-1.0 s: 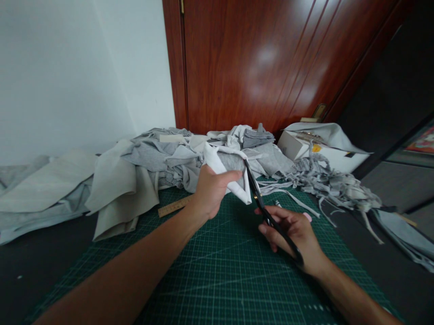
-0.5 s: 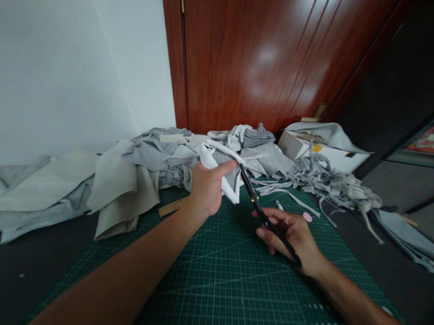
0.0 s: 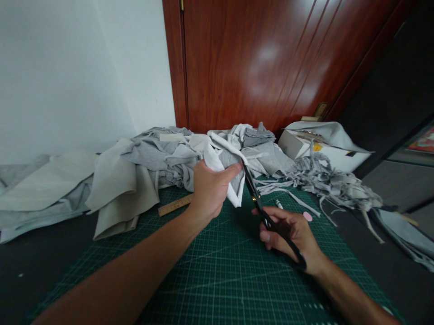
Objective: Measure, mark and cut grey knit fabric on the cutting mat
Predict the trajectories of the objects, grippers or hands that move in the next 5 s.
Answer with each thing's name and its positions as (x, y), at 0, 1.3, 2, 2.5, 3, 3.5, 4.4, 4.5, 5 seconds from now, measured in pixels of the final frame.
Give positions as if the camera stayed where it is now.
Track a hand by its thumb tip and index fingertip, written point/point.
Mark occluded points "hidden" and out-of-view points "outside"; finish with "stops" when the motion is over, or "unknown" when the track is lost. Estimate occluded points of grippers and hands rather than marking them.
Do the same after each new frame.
grey knit fabric piece with curled white edges: (227, 165) (235, 166) (235, 166) (233, 166) (231, 167) (234, 171) (233, 166) (232, 168) (228, 181)
left hand: (243, 165)/(236, 159) (253, 169)/(245, 162) (254, 170)/(245, 161) (251, 169)/(243, 161) (243, 162)/(232, 158) (238, 163)/(230, 162) (236, 167)/(230, 125) (234, 169)/(239, 140) (228, 156)/(225, 154)
right hand: (257, 237)/(253, 215) (262, 230)/(256, 216) (261, 228)/(254, 217) (259, 226)/(253, 217) (263, 235)/(256, 216) (275, 234)/(257, 218) (275, 237)/(256, 217) (274, 241)/(255, 219) (274, 244)/(256, 224)

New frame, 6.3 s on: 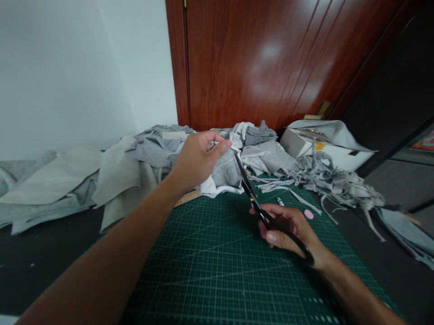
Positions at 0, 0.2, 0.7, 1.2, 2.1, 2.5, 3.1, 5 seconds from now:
left hand: (233, 142)/(228, 153) (233, 141)/(225, 154) (233, 137)/(224, 156) (232, 140)/(222, 158) (233, 141)/(226, 160) (232, 140)/(225, 160) (230, 138)/(218, 163) unknown
right hand: (263, 239)/(251, 216) (262, 238)/(249, 216) (259, 239)/(250, 215) (260, 238)/(252, 215) (262, 238)/(254, 215) (260, 237)/(253, 215) (255, 236)/(251, 218) (255, 233)/(252, 216)

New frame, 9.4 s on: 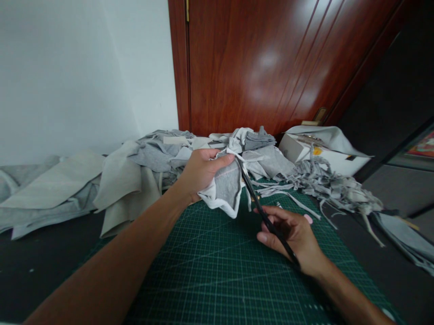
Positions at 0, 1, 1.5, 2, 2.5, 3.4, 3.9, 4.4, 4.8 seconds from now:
black tailor's scissors: (260, 209) (261, 208) (262, 207) (263, 206) (273, 198) stops
grey knit fabric piece with curled white edges: (224, 185) (232, 186) (232, 188) (233, 187) (248, 168) (245, 164) (246, 165) (246, 167) (242, 163)
left hand: (238, 158)/(235, 164) (243, 162)/(239, 170) (246, 165)/(242, 172) (240, 161)/(235, 160) (280, 200)/(275, 223) (256, 175)/(254, 175) (260, 190)/(268, 183) (268, 217)/(271, 182) (267, 211)/(258, 172)
right hand: (255, 236)/(254, 213) (257, 238)/(254, 213) (255, 238)/(254, 215) (256, 226)/(255, 214) (262, 219)/(263, 209) (261, 219)/(259, 209) (262, 222)/(261, 209) (262, 221)/(264, 213) (263, 221)/(263, 209)

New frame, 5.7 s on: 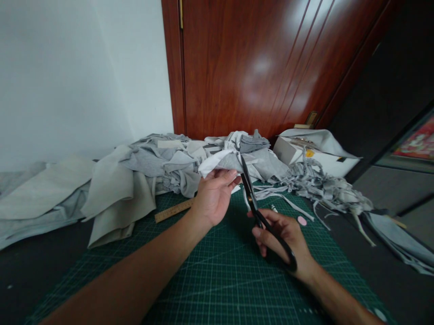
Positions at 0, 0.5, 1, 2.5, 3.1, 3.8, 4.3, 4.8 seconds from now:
black tailor's scissors: (254, 208) (247, 214) (249, 212) (248, 214) (252, 211) stops
grey knit fabric piece with curled white edges: (223, 163) (212, 167) (219, 164) (211, 163) (217, 165) (220, 168) stops
left hand: (240, 171)/(229, 168) (233, 165)/(220, 155) (228, 166)/(217, 157) (229, 174)/(221, 175) (239, 180)/(229, 179) (243, 180)/(228, 183) (241, 186)/(231, 188) (242, 187)/(233, 180)
right hand: (248, 232)/(247, 219) (244, 236)/(241, 225) (246, 234)/(242, 224) (243, 240)/(243, 226) (248, 242)/(244, 221) (251, 238)/(247, 221) stops

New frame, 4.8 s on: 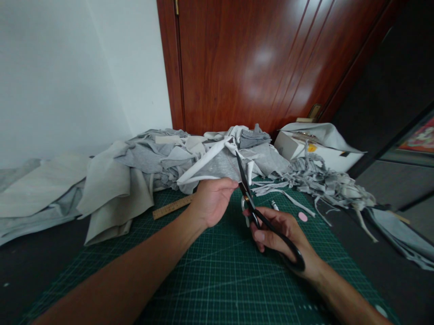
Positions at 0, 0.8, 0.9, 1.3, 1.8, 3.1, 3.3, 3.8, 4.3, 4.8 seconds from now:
grey knit fabric piece with curled white edges: (218, 166) (217, 164) (216, 165) (215, 164) (213, 163) (211, 163) (211, 162) (211, 163) (210, 161) (198, 168)
left hand: (240, 184)/(231, 176) (239, 177)/(239, 165) (238, 178)/(239, 165) (236, 179)/(241, 168) (234, 179)/(240, 176) (231, 178)/(240, 165) (232, 178)/(239, 167) (231, 178)/(239, 157) (229, 173)/(236, 160) (214, 160)/(198, 138)
right hand: (251, 237)/(245, 221) (251, 240)/(247, 222) (251, 240)/(247, 223) (250, 241)/(247, 225) (248, 240)/(246, 225) (246, 243)/(242, 226) (246, 239)/(242, 227) (244, 242)/(242, 227) (245, 238)/(242, 223) (251, 227)/(250, 216)

